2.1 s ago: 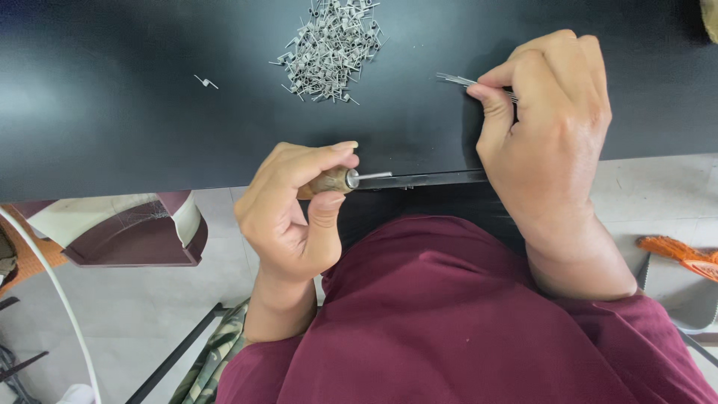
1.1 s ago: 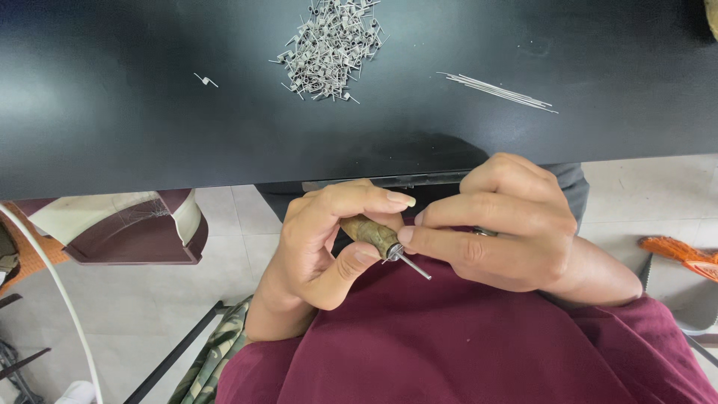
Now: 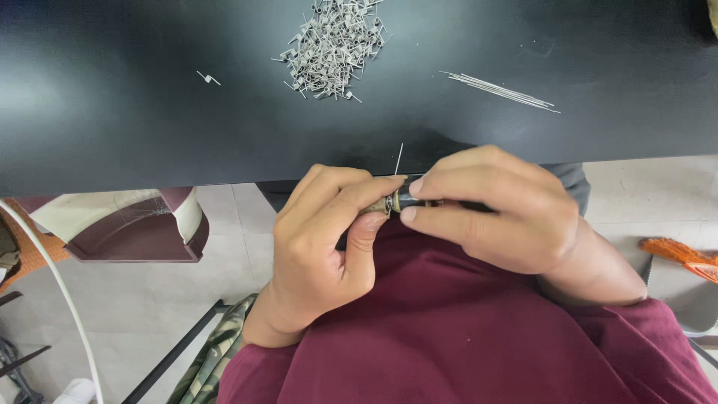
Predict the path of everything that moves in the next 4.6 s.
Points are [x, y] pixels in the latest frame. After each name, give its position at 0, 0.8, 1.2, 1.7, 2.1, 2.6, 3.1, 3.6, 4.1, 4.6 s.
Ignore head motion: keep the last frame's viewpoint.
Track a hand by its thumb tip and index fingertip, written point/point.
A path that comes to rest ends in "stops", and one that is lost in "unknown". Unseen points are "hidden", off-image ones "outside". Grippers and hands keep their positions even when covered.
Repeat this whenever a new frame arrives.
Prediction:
wooden-handled tool with metal rod: [378, 205] [391, 204] [392, 204] [374, 197] [385, 202] [382, 192] [368, 175] [293, 126] [351, 193] [375, 229]
black cylindrical winding tool: [417, 196] [424, 192] [419, 199] [412, 190] [412, 191] [417, 180] [428, 157] [469, 142] [510, 127] [493, 141]
thin metal wire: [398, 164] [399, 222] [402, 217] [386, 173] [396, 214] [395, 191] [393, 164] hidden hidden hidden
thin metal wire: hidden hidden hidden hidden hidden hidden hidden [480, 89] [460, 81] [407, 232]
left hand: [375, 205]/[399, 184] [357, 186]/[397, 181] [375, 198]/[391, 197] [349, 191]/[365, 204] [358, 188]/[390, 183] [357, 179]/[386, 179] [375, 188]/[352, 161] [307, 125]/[285, 111] [339, 203]/[360, 161] [370, 237]/[397, 195]
right hand: [407, 213]/[414, 190] [419, 222]/[409, 162] [435, 185]/[470, 207] [428, 210]/[425, 179] [440, 164]/[424, 185] [410, 193]/[409, 166] [423, 158]/[406, 129] [482, 76]/[499, 92] [468, 95]/[454, 93] [413, 211]/[401, 232]

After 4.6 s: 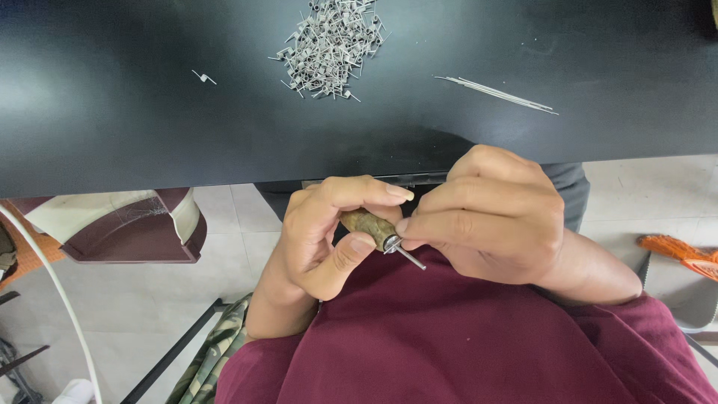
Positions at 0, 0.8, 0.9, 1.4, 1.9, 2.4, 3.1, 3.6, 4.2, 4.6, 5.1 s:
wooden-handled tool with metal rod: [375, 230] [362, 199] [359, 197] [363, 205] [385, 219] [386, 215] [377, 207] [380, 205] [395, 202] [376, 197] [366, 203]
black cylindrical winding tool: [494, 140] [464, 165] [444, 176] [423, 193] [420, 209] [416, 204] [413, 201] [412, 197] [429, 195] [423, 188] [416, 197]
thin metal wire: [407, 233] [381, 147] [375, 142] [384, 163] [407, 245] [397, 233] [387, 215] [392, 218] [410, 200] [400, 198] [397, 197]
left hand: [369, 239]/[396, 195] [352, 200]/[375, 171] [347, 195]/[373, 169] [357, 205]/[381, 182] [378, 228]/[380, 208] [366, 200]/[395, 189] [368, 210]/[372, 206] [363, 210]/[381, 191] [394, 211]/[388, 218] [357, 182]/[357, 215] [346, 225]/[372, 252]
right hand: [413, 212]/[401, 233] [462, 165]/[428, 150] [442, 177]/[440, 157] [434, 186]/[426, 201] [435, 213]/[430, 208] [402, 227]/[408, 182] [417, 208]/[419, 178] [421, 184]/[423, 182] [449, 165]/[439, 180] [423, 204]/[416, 174] [427, 181]/[456, 219]

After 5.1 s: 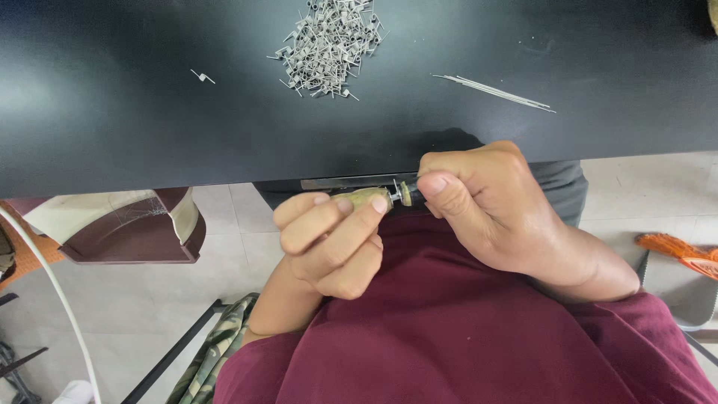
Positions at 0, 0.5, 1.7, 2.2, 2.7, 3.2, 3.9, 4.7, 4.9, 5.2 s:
wooden-handled tool with metal rod: [365, 200] [341, 134] [294, 125] [373, 222] [389, 262] [387, 264] [377, 221] [391, 230] [399, 233] [398, 231]
black cylindrical winding tool: [415, 194] [540, 101] hidden hidden hidden [505, 248] [454, 204] [431, 224] stops
thin metal wire: [396, 194] [351, 121] hidden hidden hidden hidden hidden hidden hidden hidden
thin metal wire: hidden hidden hidden [419, 198] [424, 262] [421, 264] [394, 170] [418, 276] [417, 252] [415, 256]
left hand: [345, 222]/[371, 249] [340, 135]/[337, 125] [292, 128]/[301, 77] [366, 232]/[394, 177] [390, 269]/[419, 214] [389, 278]/[417, 222] [371, 221]/[396, 191] [393, 232]/[389, 235] [390, 227]/[414, 219] [365, 206]/[406, 207]
right hand: [426, 177]/[455, 215] [514, 103]/[497, 88] [446, 6]/outside [422, 183]/[425, 193] [436, 244]/[418, 258] [453, 246]/[419, 254] [457, 199]/[454, 217] [462, 199]/[440, 207] [456, 220]/[478, 224] [461, 222]/[445, 211]

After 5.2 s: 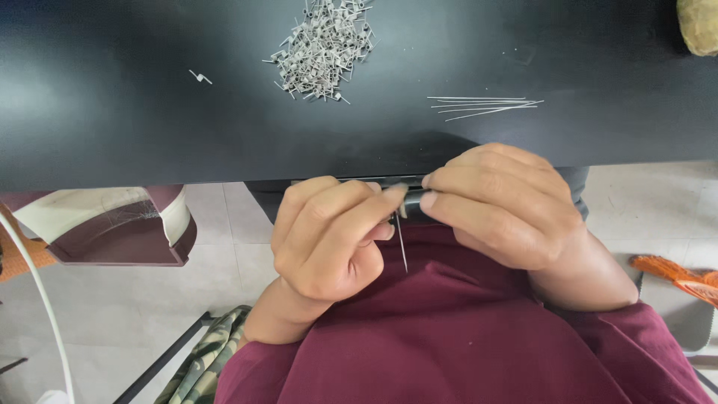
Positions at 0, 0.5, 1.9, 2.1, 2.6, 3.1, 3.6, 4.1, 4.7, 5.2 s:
wooden-handled tool with metal rod: [386, 217] [385, 214] [379, 190] [355, 171] [279, 126] [365, 198] [379, 230] [383, 218] [372, 206] [381, 209]
black cylindrical winding tool: [417, 205] [417, 200] [424, 179] [441, 149] hidden hidden hidden hidden [418, 197] [415, 196]
thin metal wire: [402, 240] [398, 224] [396, 183] [383, 158] hidden hidden hidden hidden hidden hidden
thin metal wire: hidden hidden hidden hidden [456, 103] [433, 157] [411, 235] [408, 165] [397, 164] [405, 245]
left hand: [355, 192]/[394, 194] [364, 195]/[396, 183] [362, 195]/[357, 222] [364, 180]/[342, 150] [286, 115]/[271, 101] [357, 205]/[385, 161] [378, 236]/[407, 194] [370, 202]/[402, 199] [371, 200]/[397, 184] [371, 213]/[383, 194]
right hand: [445, 205]/[430, 197] [440, 198]/[431, 199] [422, 187]/[397, 170] [438, 144]/[411, 133] [462, 73]/[475, 106] [446, 130]/[438, 154] [429, 217]/[407, 233] [443, 200]/[444, 182] [435, 203]/[419, 213] [441, 200]/[426, 198]

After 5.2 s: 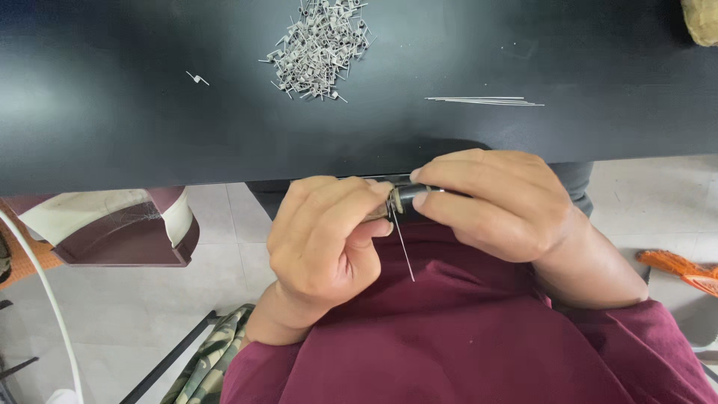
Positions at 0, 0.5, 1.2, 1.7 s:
thin metal wire: [403, 245] [398, 220] [396, 223] [393, 204]
left hand: [368, 213]/[381, 193] [364, 185]/[397, 175] [371, 203]/[391, 180] [363, 177]/[395, 171]
right hand: [439, 199]/[424, 197] [403, 211]/[408, 173] [442, 172]/[424, 182] [440, 169]/[420, 182]

